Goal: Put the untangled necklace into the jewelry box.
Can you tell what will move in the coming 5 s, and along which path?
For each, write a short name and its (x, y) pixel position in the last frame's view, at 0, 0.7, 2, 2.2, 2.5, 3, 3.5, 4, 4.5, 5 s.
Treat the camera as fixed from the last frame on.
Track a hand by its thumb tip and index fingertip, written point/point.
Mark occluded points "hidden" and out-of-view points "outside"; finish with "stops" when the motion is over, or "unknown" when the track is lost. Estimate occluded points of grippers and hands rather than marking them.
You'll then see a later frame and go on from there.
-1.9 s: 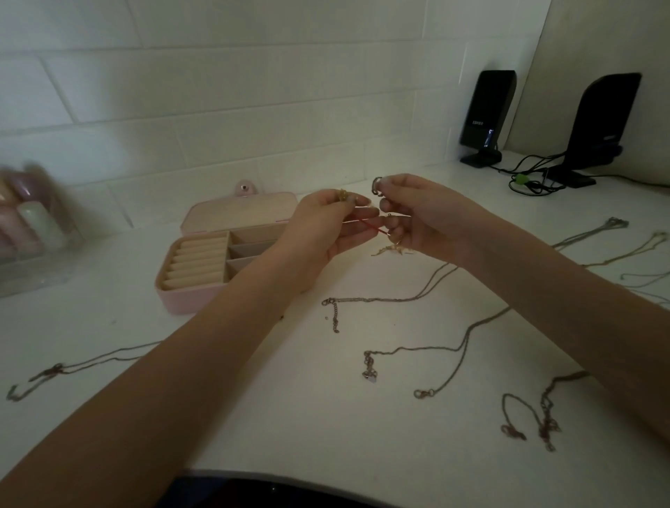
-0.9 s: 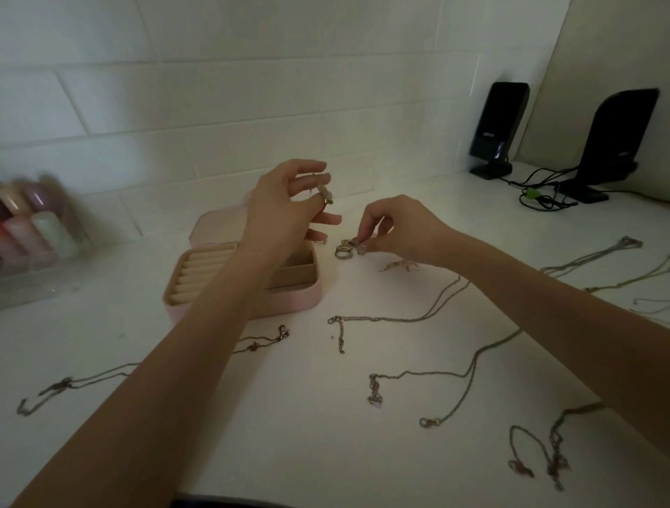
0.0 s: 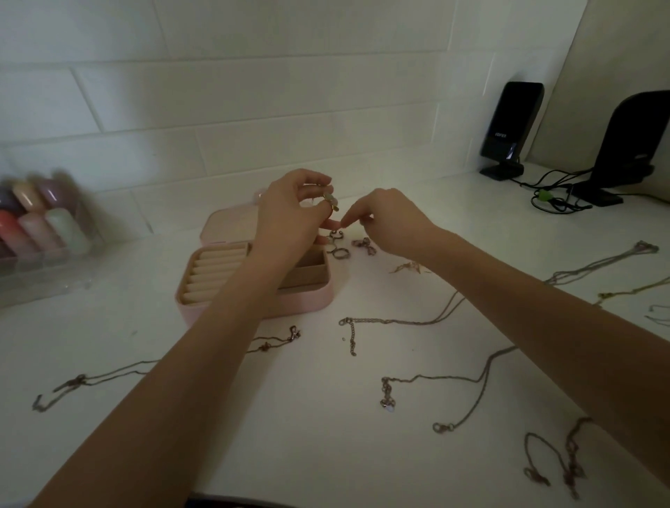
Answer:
red cord bracelet with gold charms: (330, 201) (403, 207) (435, 281) stops
silver chain bracelet: (364, 245) (364, 245) hidden hidden hidden (366, 219) (429, 234) (373, 275) (375, 293) (376, 290)
left hand: (325, 201)/(330, 181) (382, 218)/(377, 221) (400, 263)/(373, 229) (392, 271)/(368, 235) (355, 262)/(352, 206) (372, 221)/(372, 225) (387, 231)/(384, 222) (368, 266)/(359, 264) (334, 243)/(339, 243) (227, 294)/(238, 287)
right hand: (369, 218)/(339, 222) (411, 179)/(408, 188) (418, 252)/(390, 247) (413, 250)/(394, 239) (375, 234)/(357, 225) (372, 214)/(370, 219) (410, 202)/(409, 202) (388, 266)/(391, 269) (352, 267)/(356, 262) (285, 317)/(266, 322)

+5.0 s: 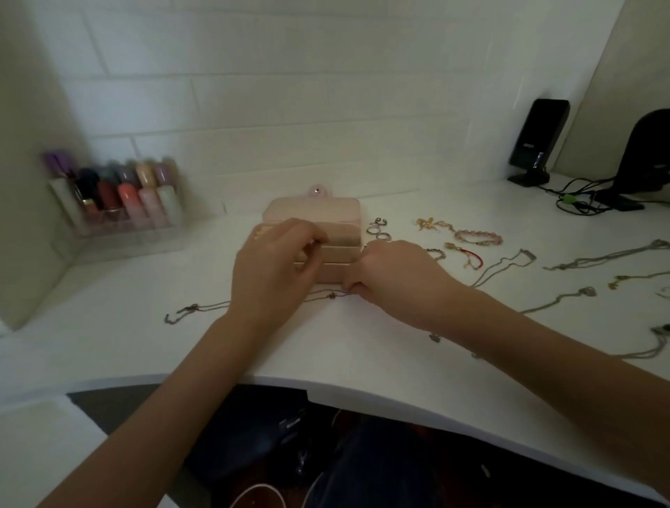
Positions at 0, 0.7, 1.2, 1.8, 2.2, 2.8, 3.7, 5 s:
thin chain necklace with small beads: (222, 305) (239, 306) (328, 301) (341, 248) (357, 168) (339, 178) (327, 223) (324, 249)
left hand: (314, 245)/(320, 243) (353, 271)/(353, 239) (358, 268)/(363, 261) (331, 248)/(306, 268) (317, 185)/(332, 191) (312, 187)/(319, 190) (311, 228)/(312, 232) (304, 247)/(305, 244)
right hand: (351, 272)/(333, 277) (374, 233)/(366, 236) (368, 207)/(362, 212) (367, 248)/(369, 261) (401, 151)/(391, 158) (364, 134)/(353, 145) (322, 184)/(316, 194) (338, 241)/(339, 232)

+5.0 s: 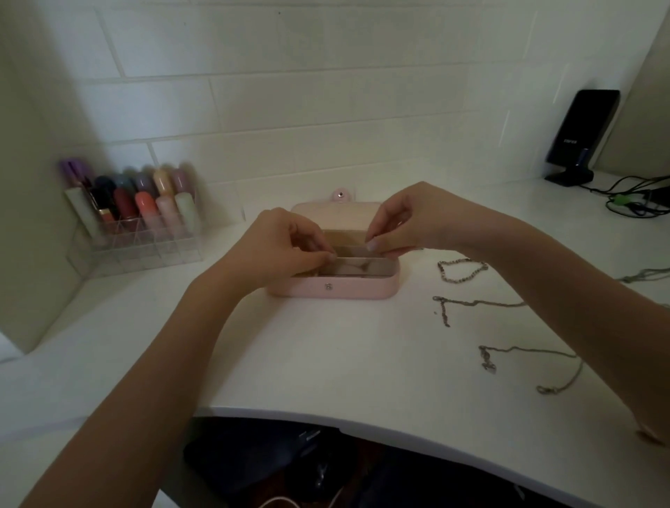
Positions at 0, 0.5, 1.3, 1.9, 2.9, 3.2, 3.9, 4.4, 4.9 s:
thin chain necklace with small beads: (354, 262) (361, 273) hidden hidden hidden hidden hidden hidden hidden
silver necklace with bar pendant: (492, 304) (492, 304) (492, 304) (514, 296) (536, 249) (459, 218) (408, 246) (400, 259) (392, 265)
left hand: (331, 259)/(331, 255) (351, 241)/(333, 259) (420, 275)/(417, 266) (440, 285)/(437, 278) (469, 237)/(486, 265) (419, 195)/(436, 211) (376, 232)/(388, 250) (380, 278)/(376, 263) (371, 270)/(372, 258)
right hand: (370, 252)/(369, 242) (397, 251)/(384, 237) (570, 260)/(568, 249) (572, 268)/(593, 268) (578, 187)/(564, 184) (468, 247)/(454, 270) (436, 237)/(425, 260) (412, 194)/(374, 200) (402, 243)/(387, 231)

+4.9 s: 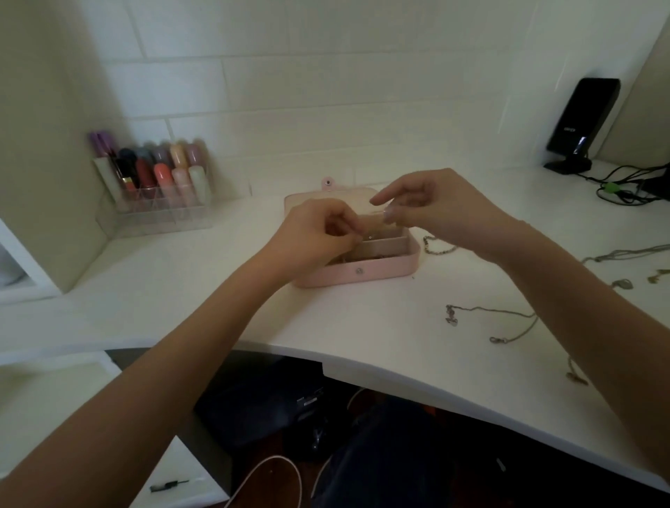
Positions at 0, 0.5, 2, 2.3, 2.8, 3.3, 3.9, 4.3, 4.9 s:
silver necklace with bar pendant: (375, 233) (374, 239) (376, 252) hidden hidden hidden hidden hidden hidden
silver necklace with heart charm: (518, 316) (518, 316) (518, 316) (518, 316) (518, 316) (553, 295) (409, 159) (361, 166) (391, 205)
left hand: (358, 238)/(360, 228) (365, 243)/(359, 237) (353, 238)/(354, 237) (386, 217)/(380, 220) (586, 286)/(560, 282) (589, 275)/(576, 258) (382, 164)/(398, 167) (368, 110)/(388, 112) (360, 215)/(369, 219)
right hand: (384, 213)/(372, 202) (381, 234)/(390, 227) (405, 238)/(389, 236) (447, 203)/(438, 193) (623, 274)/(620, 266) (589, 229)/(595, 234) (418, 96)/(426, 101) (388, 103)/(386, 104) (360, 138)/(369, 145)

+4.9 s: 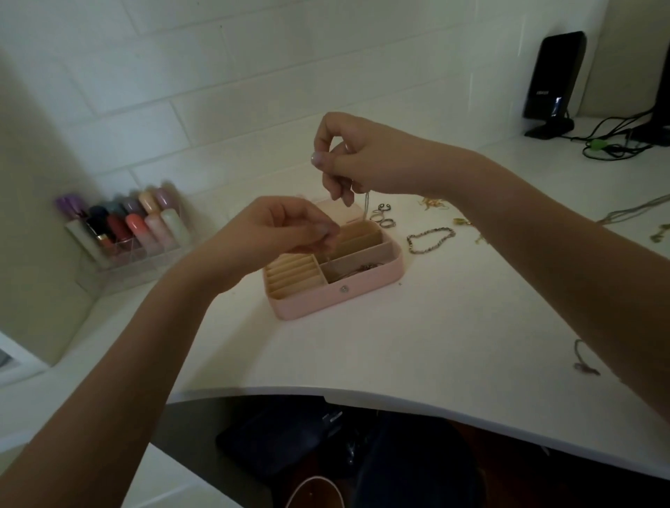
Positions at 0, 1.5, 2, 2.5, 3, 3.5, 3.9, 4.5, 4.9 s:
pink jewelry box: (331, 262) (331, 262) (331, 262) (331, 262) (331, 262) (341, 264) (375, 286) (384, 266) (384, 266)
silver necklace with heart charm: (361, 215) (341, 245) (339, 238) (363, 243) (376, 256) hidden hidden hidden hidden
necklace with round black pendant: (583, 358) (583, 358) (583, 358) (583, 358) (583, 358) (583, 358) (583, 358) outside (491, 218)
left hand: (328, 233)/(338, 236) (316, 280)/(322, 275) (325, 253)/(330, 254) (350, 247)/(338, 249) (357, 256)/(362, 257) (409, 277)/(404, 298) (462, 291)/(461, 302) (659, 284)/outside (475, 240)/(510, 258)
right hand: (311, 155)/(323, 160) (325, 207)/(333, 201) (323, 206)/(331, 201) (366, 219)/(362, 217) (385, 248)/(381, 247) (634, 323)/(591, 292) (600, 301)/(567, 252) outside (500, 100)/(496, 109)

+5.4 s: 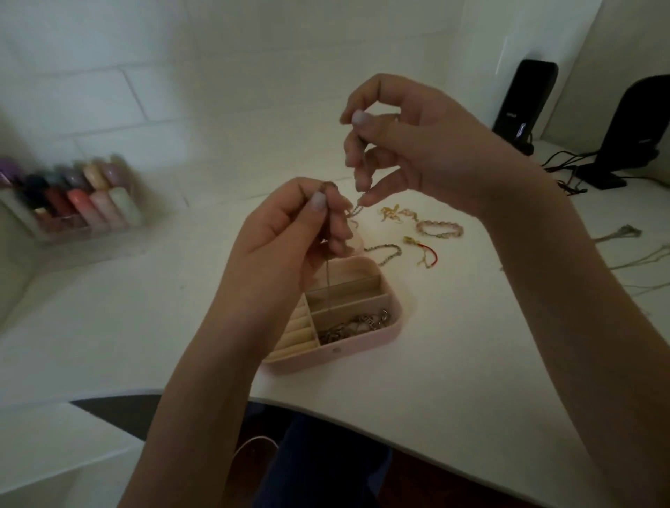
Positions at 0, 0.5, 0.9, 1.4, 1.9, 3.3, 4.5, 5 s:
necklace with round black pendant: (343, 218) (349, 261) (335, 275) (333, 276) (372, 315) hidden hidden hidden
long silver pendant necklace: (616, 235) (616, 235) (616, 235) (616, 235) (616, 235) (560, 252) (503, 240) (493, 243)
left hand: (323, 200)/(353, 213) (350, 291)/(367, 307) (341, 285)/(339, 262) (343, 285)/(361, 279) (339, 328)/(348, 308) (339, 308)/(366, 296) (359, 294)/(368, 290) (356, 292)/(366, 285)
right hand: (348, 120)/(345, 128) (323, 173)/(321, 180) (302, 201)/(302, 206) (327, 217)/(323, 216) (378, 298)/(381, 293) (627, 231)/(607, 221) (494, 213)/(491, 203) (477, 220)/(473, 210)

